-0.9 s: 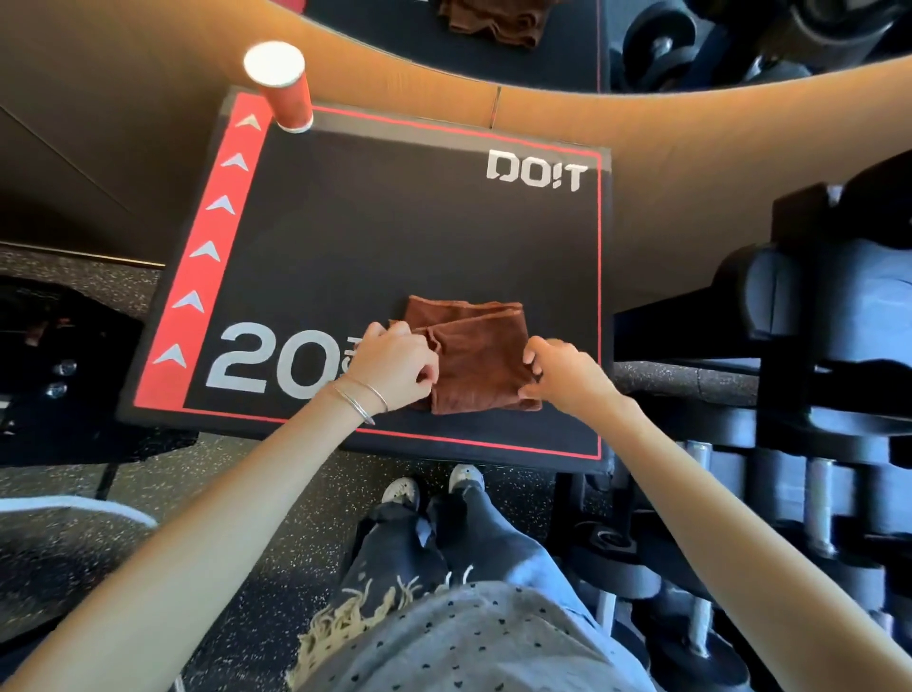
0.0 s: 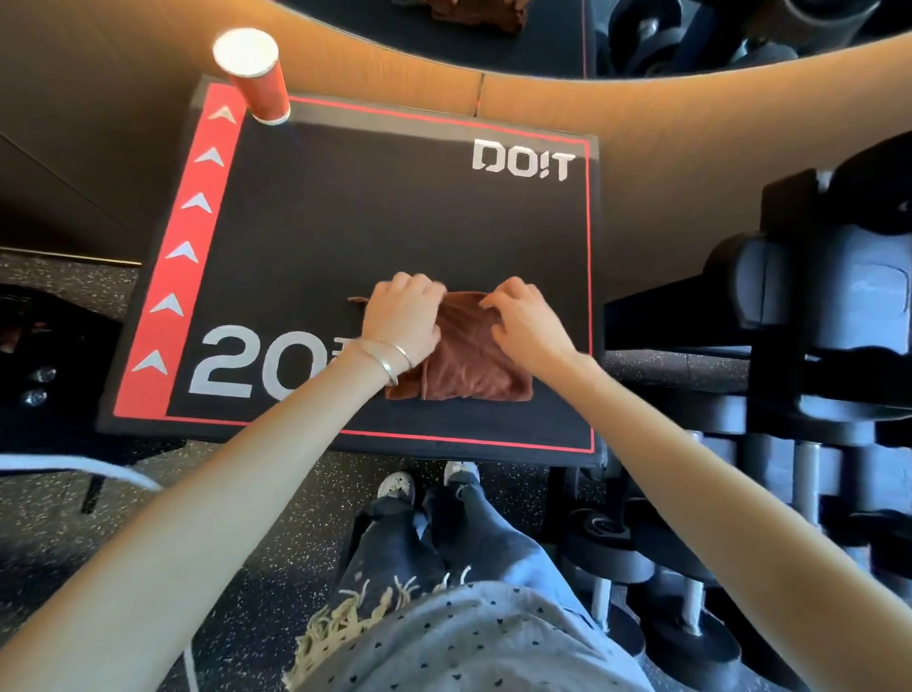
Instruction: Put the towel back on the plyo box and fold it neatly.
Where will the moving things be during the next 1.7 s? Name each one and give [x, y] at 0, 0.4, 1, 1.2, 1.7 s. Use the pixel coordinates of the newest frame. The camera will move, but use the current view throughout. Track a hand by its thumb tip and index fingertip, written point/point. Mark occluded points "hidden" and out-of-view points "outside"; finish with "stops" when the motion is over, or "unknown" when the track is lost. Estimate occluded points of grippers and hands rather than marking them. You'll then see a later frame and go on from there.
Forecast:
brown towel: [460, 345] [455, 342] [502, 258] [511, 239] [527, 185]
left hand: [436, 318]/[441, 287] [450, 382]/[457, 326] [494, 290]/[508, 242] [502, 271]/[516, 224] [519, 212]/[531, 170]
right hand: [502, 320]/[486, 296] [481, 375]/[482, 335] [535, 289]/[534, 249] [542, 271]/[541, 232] [555, 221]/[553, 177]

